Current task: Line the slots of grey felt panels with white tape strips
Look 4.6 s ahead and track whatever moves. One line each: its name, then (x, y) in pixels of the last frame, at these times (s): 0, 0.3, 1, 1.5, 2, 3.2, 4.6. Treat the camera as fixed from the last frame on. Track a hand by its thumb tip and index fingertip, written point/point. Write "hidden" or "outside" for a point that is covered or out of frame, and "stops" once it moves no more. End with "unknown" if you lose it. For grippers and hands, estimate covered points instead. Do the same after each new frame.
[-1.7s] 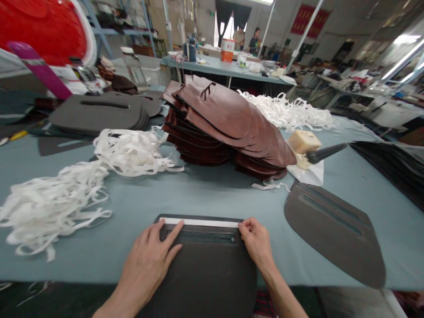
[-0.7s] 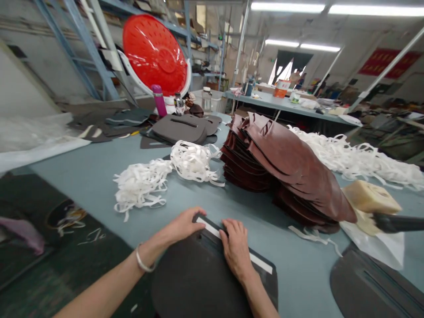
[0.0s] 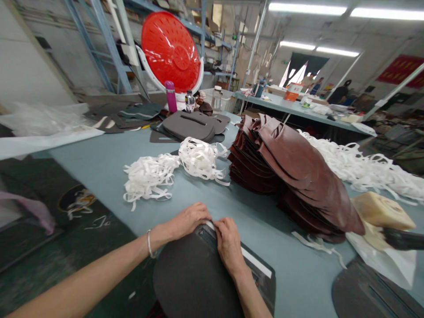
grey slotted panel with brown leather back: (209, 278) (209, 287) (212, 297) (204, 284) (204, 285) (213, 289) (213, 289)
white tape strip: (238, 248) (240, 249) (232, 247) (219, 237) (236, 258) (235, 246) (235, 246)
white tape strip: hidden hidden hidden hidden hidden (187, 248) (261, 261)
left hand: (207, 220)/(212, 222) (201, 229)/(210, 222) (202, 232)/(214, 227) (194, 229)/(200, 232) (197, 232)/(204, 229) unknown
right hand: (217, 227)/(212, 225) (216, 231)/(210, 227) (274, 289)/(262, 270) (246, 252)/(241, 250) (217, 239)/(210, 233) (195, 255)/(193, 260) (268, 250)/(269, 253)

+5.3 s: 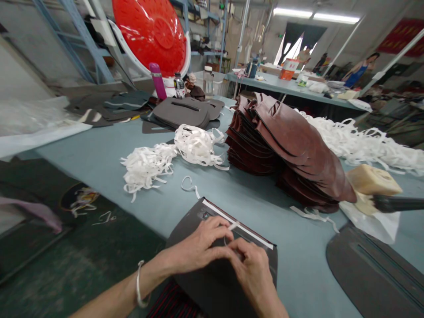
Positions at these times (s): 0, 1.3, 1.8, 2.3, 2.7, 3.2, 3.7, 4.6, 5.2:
grey slotted panel with brown leather back: (222, 261) (222, 261) (222, 261) (222, 261) (222, 261) (222, 261) (215, 246) (215, 250) (218, 253)
white tape strip: (230, 231) (231, 238) (231, 238) (232, 237) (227, 227) (226, 228) (228, 224) (236, 239) (232, 232)
left hand: (228, 251)/(231, 243) (199, 217)/(200, 221) (202, 219)/(204, 219) (194, 238)/(215, 228) (200, 231)/(218, 224) (194, 195)/(196, 191) (205, 198)/(202, 196) (202, 215)/(212, 210) (204, 216)/(213, 211)
right hand: (229, 247)/(231, 258) (259, 260)/(259, 266) (262, 260)/(261, 269) (265, 262)/(265, 268) (246, 249)/(237, 237) (227, 230)/(223, 232) (232, 227)/(231, 230) (222, 226)/(214, 220) (260, 265)/(251, 258)

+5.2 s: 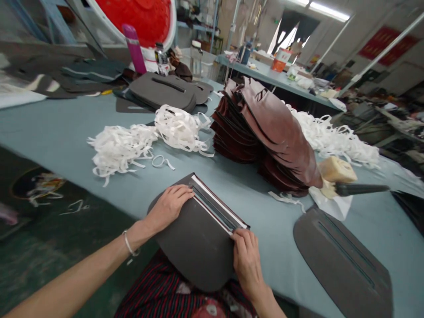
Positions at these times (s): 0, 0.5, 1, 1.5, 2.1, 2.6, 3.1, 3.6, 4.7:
grey slotted panel with brown leather back: (199, 233) (199, 234) (223, 218) (220, 212) (217, 205) stops
white tape strip: (219, 202) (219, 202) (253, 230) (231, 227) (200, 222) stops
white tape strip: (213, 215) (212, 213) (224, 231) (218, 221) (212, 210) stops
white tape strip: (162, 162) (162, 162) (162, 162) (180, 167) (206, 216) (206, 220) (208, 220) (208, 220) (204, 213)
left hand: (186, 200)/(195, 195) (209, 242)/(215, 214) (206, 218)/(210, 196) (170, 162)/(176, 164) (188, 203)/(187, 209) (179, 201)/(179, 205) (178, 200)/(178, 203) (178, 201)/(182, 201) (190, 216)/(197, 203)

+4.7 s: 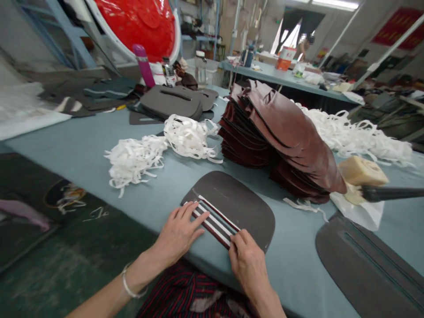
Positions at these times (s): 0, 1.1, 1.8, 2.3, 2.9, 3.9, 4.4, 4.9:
grey slotted panel with brown leather back: (229, 212) (229, 219) (230, 220) (231, 220) (232, 220) (231, 216) (260, 167) (297, 106)
grey slotted felt panel: (371, 269) (371, 269) (371, 269) (371, 269) (371, 269) (371, 269) (371, 269) outside
white tape strip: (215, 223) (223, 234) (204, 223) (219, 235) (222, 235) (232, 235) hidden hidden
left hand: (201, 227)/(208, 213) (194, 217)/(198, 201) (195, 216)/(199, 204) (197, 217)/(201, 207) (196, 220)/(207, 213) (222, 242)/(230, 230) unknown
right hand: (235, 242)/(229, 241) (206, 212)/(197, 207) (216, 229)/(208, 222) (249, 261)/(245, 259) (248, 265)/(241, 262) (254, 259)/(245, 250) unknown

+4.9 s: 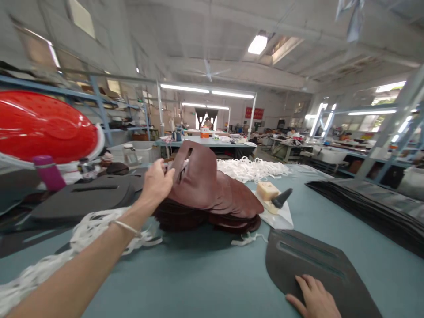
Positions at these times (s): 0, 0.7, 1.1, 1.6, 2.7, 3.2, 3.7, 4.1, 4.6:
grey slotted panel with brown leather back: (193, 177) (189, 190) stops
grey slotted felt panel: (317, 274) outside outside outside outside outside outside outside outside
grey slotted felt panel: hidden (284, 278) (278, 282) (312, 304) stops
left hand: (174, 170)/(166, 164) (207, 285)/(207, 285) (181, 315)/(180, 307) outside outside outside outside outside outside
right hand: (290, 293)/(293, 285) outside (308, 292)/(304, 281) (248, 294)/(255, 290) unknown

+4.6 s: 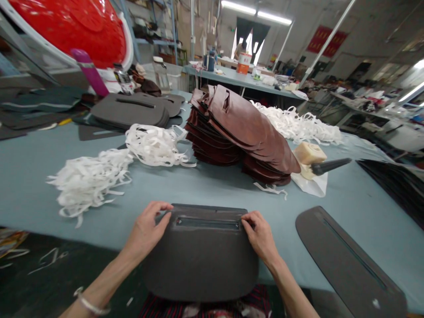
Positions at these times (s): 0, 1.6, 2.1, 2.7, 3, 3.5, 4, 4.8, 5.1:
white tape strip: hidden hidden hidden (145, 193) (184, 190) (200, 208) (199, 223) (202, 228) (203, 227)
tangled pile of white tape strips: (89, 181) (89, 181) (107, 185) (110, 182) (92, 171) (98, 171) stops
left hand: (171, 213)/(172, 209) (119, 205)/(127, 203) (137, 215)/(142, 202) (135, 206)/(138, 190) (107, 190)/(107, 176) (190, 211)/(192, 220) (176, 216)/(174, 220) (166, 223)/(168, 225) (166, 222)/(168, 225)
right hand: (245, 221)/(243, 221) (193, 217)/(195, 217) (162, 210)/(154, 216) (142, 193)/(148, 199) (195, 193)/(202, 202) (210, 201)/(212, 207) (222, 227)/(222, 233) (230, 232)/(233, 240) (231, 231)/(233, 239)

